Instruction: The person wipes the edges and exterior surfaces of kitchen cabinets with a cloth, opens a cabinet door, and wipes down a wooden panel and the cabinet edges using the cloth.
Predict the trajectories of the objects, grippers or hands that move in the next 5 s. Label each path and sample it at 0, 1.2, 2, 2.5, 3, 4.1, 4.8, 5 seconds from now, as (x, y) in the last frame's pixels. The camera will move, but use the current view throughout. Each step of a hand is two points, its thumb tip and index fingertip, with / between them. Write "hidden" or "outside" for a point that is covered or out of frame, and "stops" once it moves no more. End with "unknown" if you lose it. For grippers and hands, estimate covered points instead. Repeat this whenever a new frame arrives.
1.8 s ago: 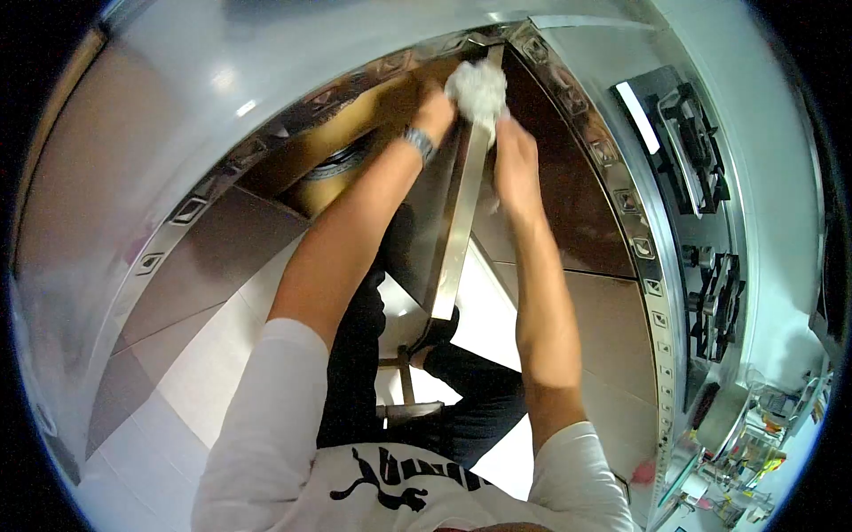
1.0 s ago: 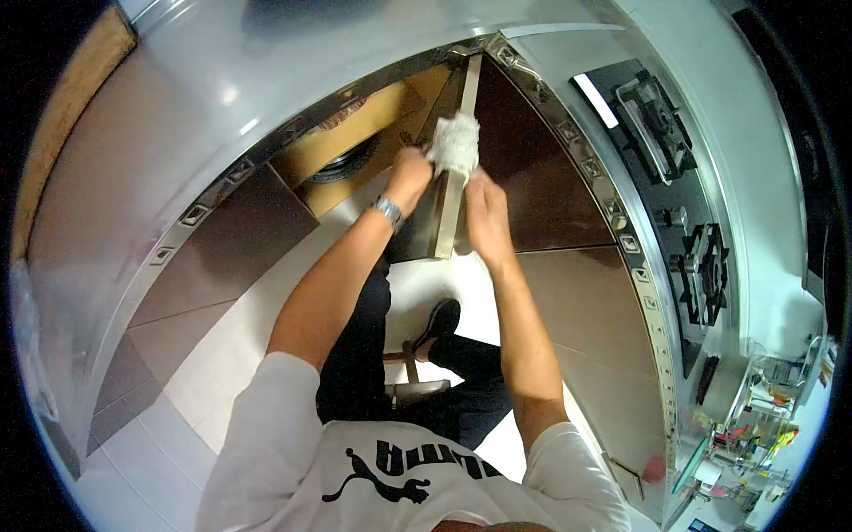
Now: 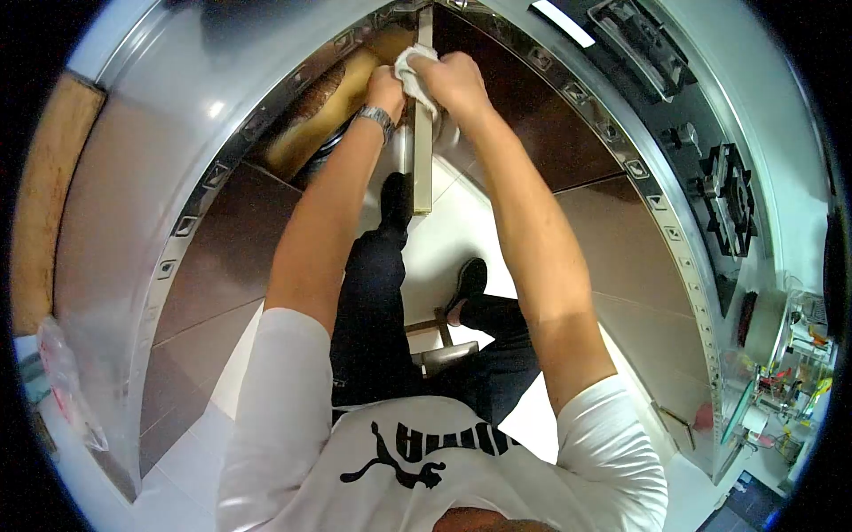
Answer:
white cleaning cloth with red print: (417, 74) (422, 134) (411, 204) (414, 231) (429, 223) (545, 208) (543, 182) (553, 176)
brown cabinet door with metal edge: (422, 133) (422, 133) (422, 133) (422, 149) (431, 137) (512, 116) (505, 116) (515, 114)
left hand: (410, 65)/(415, 69) (405, 136)/(403, 141) (392, 176)/(392, 178) (419, 167)/(396, 182) (450, 180)/(420, 192) (565, 162)/(531, 189) (364, 37)/(319, 10) (356, 44)/(312, 18)
right hand: (414, 63)/(433, 78) (417, 121)/(423, 140) (411, 226)/(442, 207) (431, 233)/(433, 218) (446, 221)/(455, 204) (528, 225)/(560, 211) (534, 189)/(548, 183) (544, 182)/(555, 176)

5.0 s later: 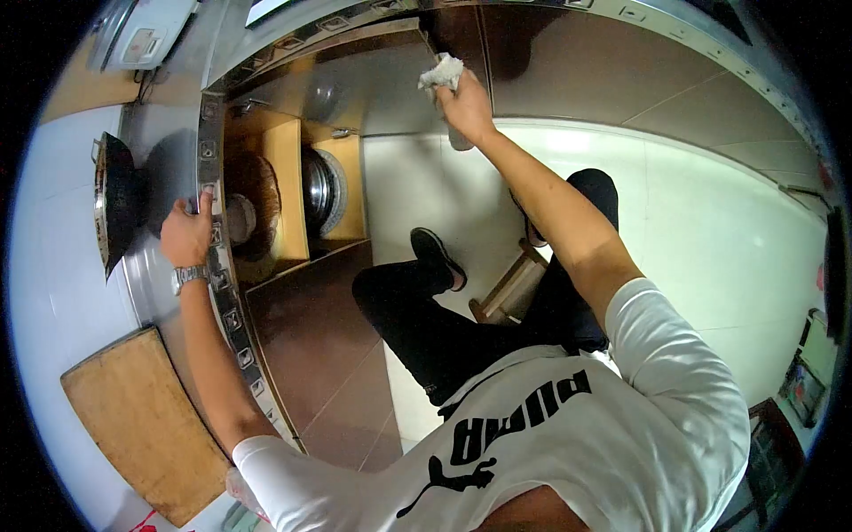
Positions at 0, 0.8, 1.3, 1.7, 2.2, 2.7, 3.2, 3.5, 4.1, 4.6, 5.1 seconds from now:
white cleaning cloth with red print: (442, 74) (433, 60) (446, 76) (452, 93) (450, 125) (471, 110) (447, 138) (460, 135) (439, 108) (413, 59) (452, 111)
left hand: (209, 190)/(182, 203) (206, 192)/(183, 209) (205, 193)/(183, 210) (207, 190)/(185, 217) (199, 206)/(173, 220) (201, 206)/(185, 212) (204, 191)/(197, 207) (200, 188)/(195, 202) (192, 216)/(189, 191) (204, 189)/(186, 207) (202, 206)/(185, 206)
right hand: (440, 88)/(447, 71) (437, 74)/(438, 54) (448, 92)/(457, 82) (454, 105)/(462, 100) (448, 122)/(446, 121) (467, 118)/(466, 114) (452, 126)/(454, 124) (469, 122)/(465, 121) (445, 92)/(449, 88) (419, 51)/(413, 36) (457, 108)/(451, 100)

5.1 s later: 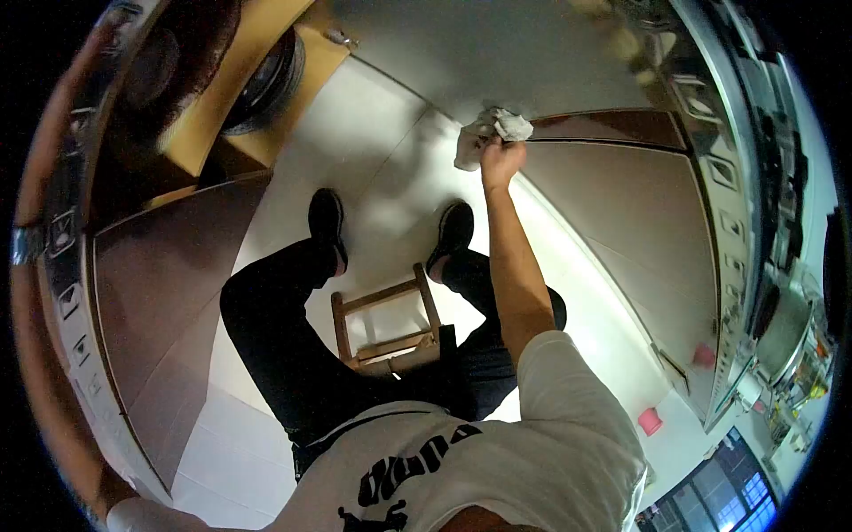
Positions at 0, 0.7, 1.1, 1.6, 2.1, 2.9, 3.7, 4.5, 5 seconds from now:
white cleaning cloth with red print: (491, 132) (450, 136) (470, 133) (586, 121) (518, 58) outside outside outside (340, 38)
right hand: (498, 134)/(501, 121) (455, 137)/(456, 131) (488, 127)/(490, 122) (619, 114)/(614, 119) (572, 34)/(554, 60) outside outside outside outside

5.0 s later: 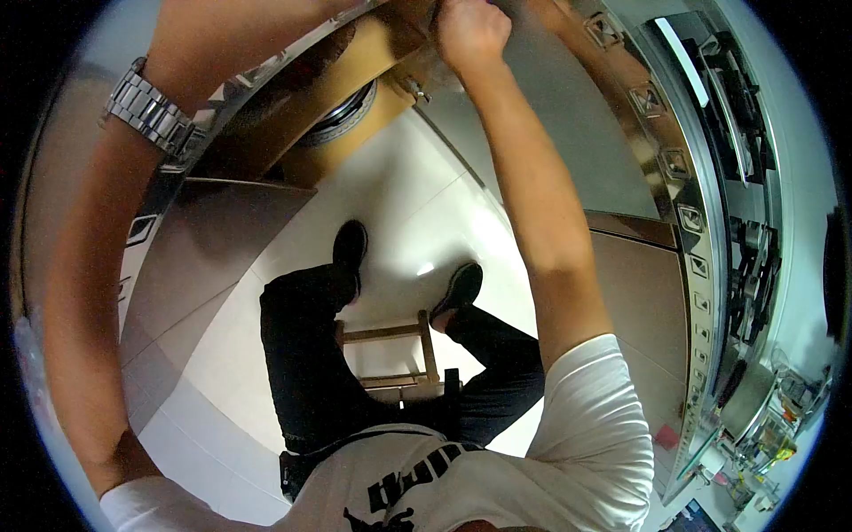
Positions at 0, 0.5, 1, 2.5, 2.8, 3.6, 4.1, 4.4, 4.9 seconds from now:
white cleaning cloth with red print: (441, 98) (463, 142) (450, 109) (558, 203) (519, 209) (488, 190) (425, 109) (439, 100) (552, 100)
left hand: outside outside outside (222, 2)/outside (234, 25)/outside outside outside (248, 0)/outside outside
right hand: (452, 13)/(452, 20) (476, 135)/(471, 136) (479, 122)/(473, 121) (571, 212)/(573, 211) (539, 216)/(540, 212) (492, 191)/(488, 185) (437, 116)/(430, 109) (443, 104)/(433, 100) (598, 138)/(586, 114)

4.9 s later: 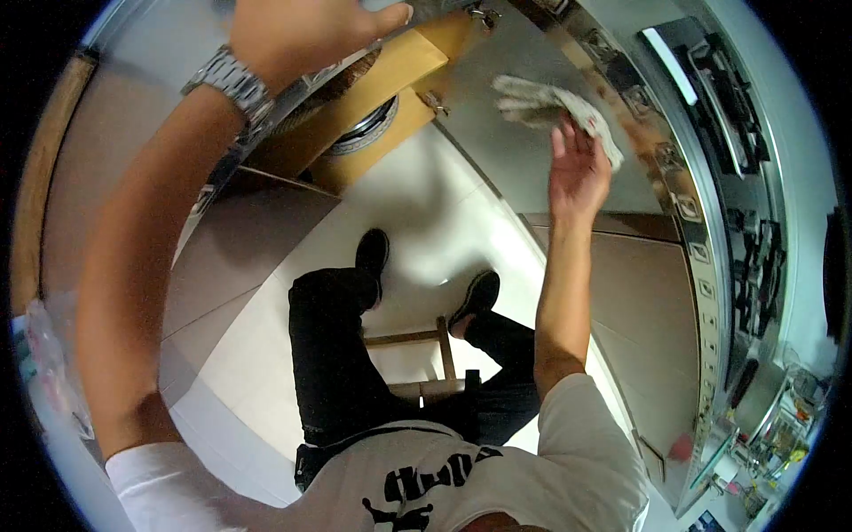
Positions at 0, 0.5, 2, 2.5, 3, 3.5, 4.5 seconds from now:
white cleaning cloth with red print: (559, 109) (647, 235) (601, 254) (564, 246) (530, 284) (543, 339) (505, 260)
brown cabinet door with metal edge: (526, 140) (548, 140) (511, 175) (495, 175) (503, 177) (486, 194) (438, 149)
left hand: (397, 8)/(335, 11) (401, 8)/(334, 8) outside/(335, 6) (409, 14)/outside (456, 116)/(410, 125) (481, 294)/(448, 257) (422, 260)/(391, 209)
right hand: (600, 140)/(588, 120) (660, 231)/(652, 230) (554, 258)/(573, 242) (505, 263)/(518, 260) (513, 278)/(504, 295) (541, 340)/(529, 338) (475, 292)/(483, 285)

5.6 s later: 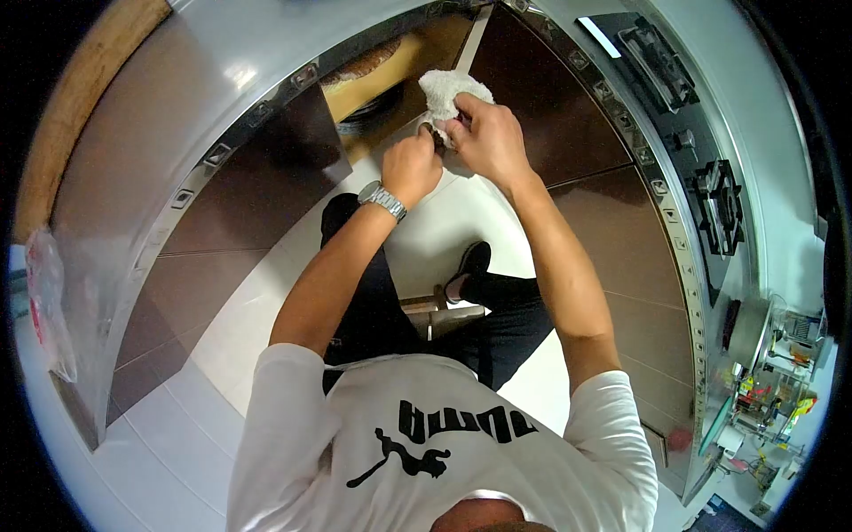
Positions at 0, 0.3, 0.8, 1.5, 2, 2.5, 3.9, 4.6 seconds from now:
white cleaning cloth with red print: (450, 96) (447, 95) (452, 88) (446, 86) (442, 94) (425, 92) (472, 95) (425, 95)
brown cabinet door with metal edge: (465, 61) (463, 62) (469, 51) (465, 52) (461, 57) (452, 52) (425, 96) (449, 52)
left hand: (437, 150)/(421, 137) (433, 152)/(419, 141) (431, 151)/(419, 142) (426, 151)/(414, 141) (428, 149)/(413, 140) (419, 145)/(405, 137) (426, 144)/(400, 130) (407, 149)/(402, 143)
right hand: (445, 124)/(456, 114) (443, 123)/(453, 110) (447, 105)/(458, 96) (440, 119)/(447, 105) (434, 118)/(446, 104) (416, 114)/(413, 99) (500, 98)/(495, 102) (414, 112)/(420, 100)

